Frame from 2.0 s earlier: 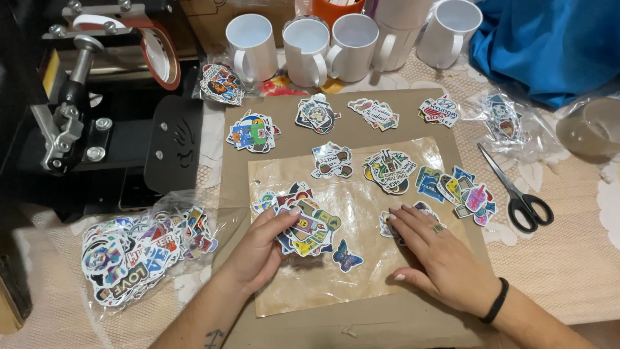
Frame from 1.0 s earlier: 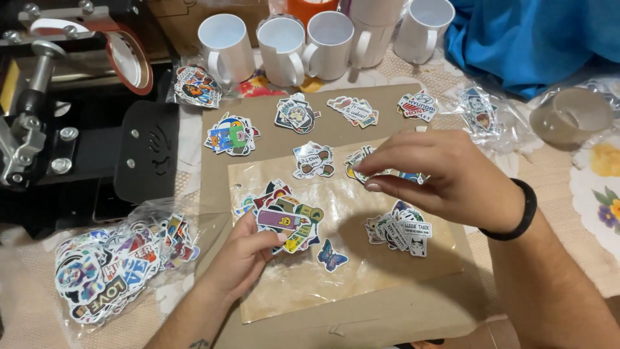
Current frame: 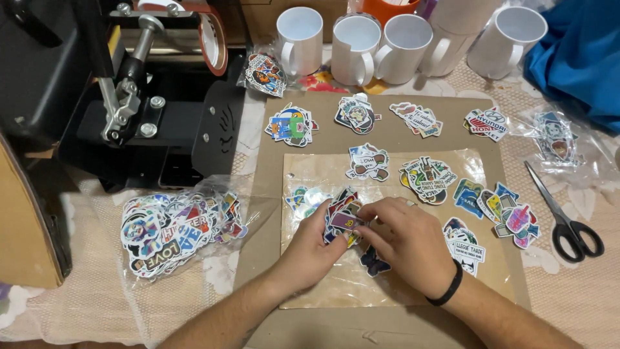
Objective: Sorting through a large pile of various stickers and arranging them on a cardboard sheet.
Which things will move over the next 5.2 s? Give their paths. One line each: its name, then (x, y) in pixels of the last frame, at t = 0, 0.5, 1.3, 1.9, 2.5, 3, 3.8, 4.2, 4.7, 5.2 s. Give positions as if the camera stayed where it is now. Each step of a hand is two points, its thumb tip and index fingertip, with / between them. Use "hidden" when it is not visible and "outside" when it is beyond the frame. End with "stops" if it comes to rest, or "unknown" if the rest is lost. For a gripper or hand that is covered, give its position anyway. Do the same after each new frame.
handheld stack of assorted stickers: (342, 217) (316, 197) (259, 168) (330, 200) (330, 202) (332, 201) (336, 210) (333, 207) (341, 210) (335, 216)
purple sticker with yellow figure: (345, 222) (386, 183) (290, 128) stops
black and tan sticker: hidden (312, 196) (254, 171) (332, 200) (339, 210) (490, 181) (537, 219) stops
green sticker with yellow lettering: (361, 207) (342, 187) (277, 152) (356, 186) (357, 189) (357, 192) (375, 233) (431, 228) (488, 231) (555, 235)
olive-gray sticker: hidden hidden hidden hidden hidden (330, 199) (339, 208) (335, 203) (344, 209) (347, 218)
yellow and green label sticker: hidden hidden hidden hidden hidden (350, 220) (350, 225) (351, 227) (358, 235) hidden
left hand: (347, 232)/(356, 212) (318, 214)/(316, 188) (267, 185)/(255, 161) (345, 216)/(338, 192) (350, 227)/(347, 197) (343, 224)/(338, 198) (347, 223)/(347, 202) (343, 221)/(340, 202) (357, 236)/(350, 209) (356, 239)/(353, 201)
right hand: (358, 229)/(363, 219) (398, 194)/(394, 184) (302, 121)/(308, 119) (357, 212)/(350, 193) (353, 211)/(353, 208) (508, 193)/(509, 178) (364, 222)/(366, 187) (434, 222)/(426, 203) (547, 222)/(563, 206) (357, 237)/(347, 209)

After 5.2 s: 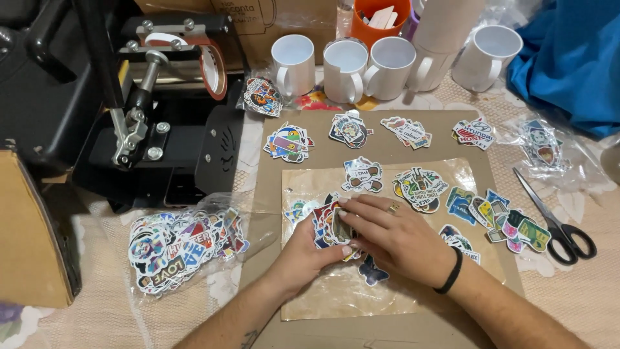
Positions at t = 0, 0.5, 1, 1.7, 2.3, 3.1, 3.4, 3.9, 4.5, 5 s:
handheld stack of assorted stickers: (330, 225) (334, 224) (334, 223) (335, 222) (342, 229) (342, 230) (339, 229) (344, 230) (338, 230) (333, 223)
olive-gray sticker: (341, 226) (347, 222) (350, 223) (409, 131) stops
cookie sticker: hidden (335, 223) (337, 222) (340, 215) (347, 224) (361, 220) (523, 201) (516, 215) (507, 231) (507, 231)
yellow and green label sticker: hidden hidden hidden (351, 244) (360, 252) (356, 253) (351, 256) (356, 257) (357, 260) (355, 251)
left hand: (351, 246)/(347, 209) (354, 251)/(349, 210) (349, 248)/(346, 214) (345, 238)/(341, 212) (352, 246)/(350, 216) (349, 243)/(345, 218) (343, 242)/(343, 225) (349, 245)/(344, 224) (354, 249)/(352, 219) (347, 243)/(342, 215)
right hand: (351, 243)/(340, 217) (355, 243)/(346, 219) (366, 245)/(353, 228) (406, 149)/(411, 155) (360, 235)/(349, 218) (376, 230)/(362, 223) (523, 201)/(526, 200) (511, 237)/(512, 229) (355, 246)/(346, 231) (353, 222)/(346, 219)

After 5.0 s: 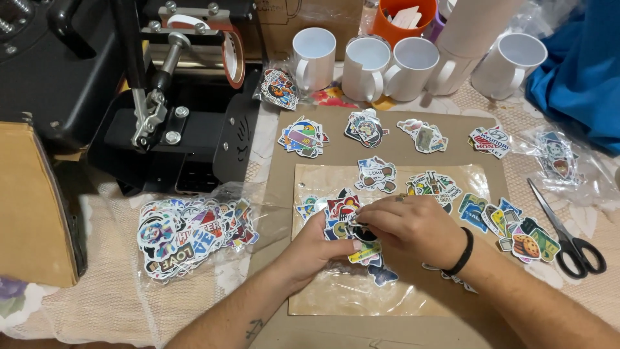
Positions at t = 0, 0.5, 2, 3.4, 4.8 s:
handheld stack of assorted stickers: (345, 224) (348, 220) (326, 202) (335, 207) (333, 212)
round cartoon astronaut sticker: (363, 231) (365, 166) (367, 126) stops
dark green rounded cartoon sticker: hidden (369, 221) (308, 128) stops
yellow and green label sticker: (365, 253) (360, 247) (345, 218) (533, 234) (565, 249)
cherry sticker: hidden hidden hidden (357, 225) (422, 256)
green sticker with yellow lettering: hidden hidden (336, 197) (350, 207) (353, 216)
left hand: (359, 245)/(354, 216) (353, 233)/(343, 213) (335, 207)/(326, 194) (347, 214)/(346, 207) (344, 219)/(338, 207)
right hand: (367, 224)/(360, 221) (364, 170)/(361, 163) (343, 173)/(339, 158) (509, 221)/(522, 210) (444, 286)/(437, 267)

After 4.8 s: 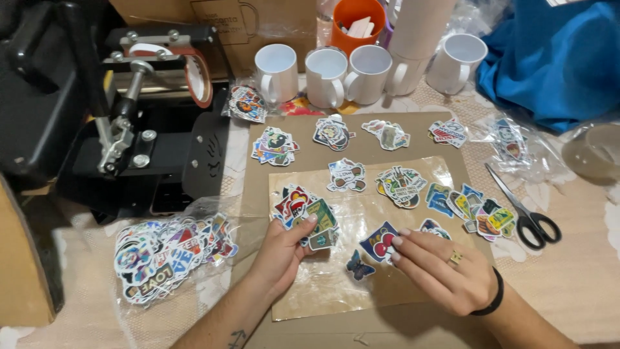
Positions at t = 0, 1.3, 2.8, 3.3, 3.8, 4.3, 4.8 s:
cherry sticker: (382, 243) (489, 213) hidden hidden hidden hidden hidden
small dark teal sticker: (321, 239) (356, 234) hidden hidden hidden hidden hidden
green sticker with yellow lettering: (321, 215) (320, 214) (559, 202) (494, 202) (484, 197) stops
green sticker with yellow lettering: hidden hidden (321, 218) (332, 229) (325, 218) (325, 224) (386, 205)
left hand: (315, 219)/(310, 209) (316, 216)/(307, 213) (305, 216)/(320, 208) (322, 224)/(316, 212) (320, 218)/(317, 200) (312, 209)/(318, 204) (311, 207)/(316, 204)
right hand: (404, 269)/(397, 252) (371, 251)/(366, 230) (560, 199)/(571, 183) (474, 192)/(488, 176) (326, 225)/(323, 204) (329, 230)/(338, 215) (346, 232)/(335, 229)

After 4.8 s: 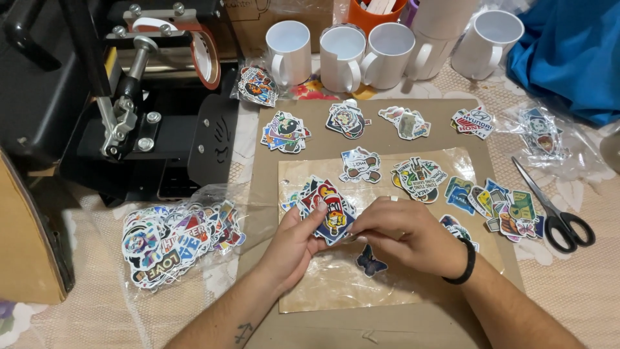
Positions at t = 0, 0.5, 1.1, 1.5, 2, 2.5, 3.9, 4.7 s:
handheld stack of assorted stickers: (325, 208) (330, 212) (327, 210) (322, 207) (279, 185) (312, 198) (331, 209) (336, 218)
green sticker with yellow lettering: (407, 207) (475, 188) (522, 216) (522, 216) (522, 216) (522, 216) hidden hidden
red and yellow cartoon sticker: (335, 217) (341, 219) (346, 212) (343, 215) (313, 225) hidden hidden hidden
dark blue Cadbury sticker: hidden hidden hidden hidden (305, 195) (352, 208) (521, 221) hidden
blue label sticker: hidden hidden hidden hidden hidden (330, 213) (393, 226) (528, 223)
red Bubbaloo sticker: hidden hidden hidden (328, 200) (270, 180) (308, 192) (330, 207) (344, 230)
left hand: (325, 205)/(330, 201) (336, 225)/(333, 207) (341, 224)/(342, 204) (337, 224)/(333, 205) (292, 196)/(281, 183) (323, 207)/(318, 196) (325, 210)/(330, 206) (357, 250)/(350, 222)
right hand: (363, 235)/(351, 231) (481, 203)/(478, 168) (354, 253)/(347, 227) (355, 231)/(348, 215) (315, 248)/(319, 236) (348, 208)/(349, 186) (390, 229)/(385, 221) (377, 248)/(341, 228)

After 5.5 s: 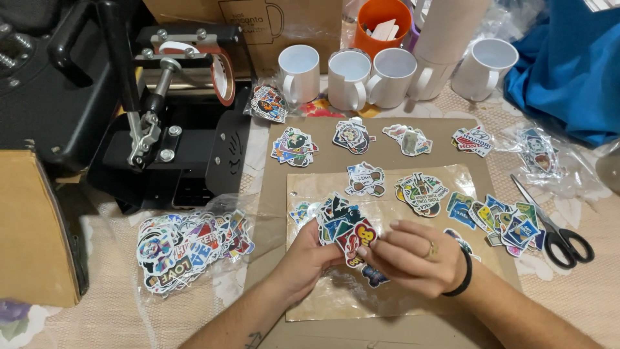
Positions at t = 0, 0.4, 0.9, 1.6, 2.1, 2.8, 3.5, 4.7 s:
red Bubbaloo sticker: (357, 241) (359, 241) (366, 235) (371, 229) (412, 139) stops
dark red rectangular sticker: hidden hidden hidden (356, 239) (360, 232) (450, 217) (512, 231) (512, 231)
blue and green rectangular sticker: hidden hidden (336, 230) (334, 231) (334, 231) (343, 234) (356, 236) (379, 162)
left hand: (354, 249)/(348, 224) (344, 232)/(340, 219) (348, 235)/(349, 222) (346, 234)/(354, 231) (343, 234)/(346, 234) (347, 234)/(348, 220) (350, 237)/(347, 221) (339, 221)/(341, 224)
right hand: (361, 253)/(372, 252) (374, 249)/(367, 245) (380, 249)/(378, 240) (387, 237)/(381, 232) (424, 147)/(418, 141) (467, 217)/(462, 203) (366, 248)/(364, 225) (392, 172)/(394, 165)

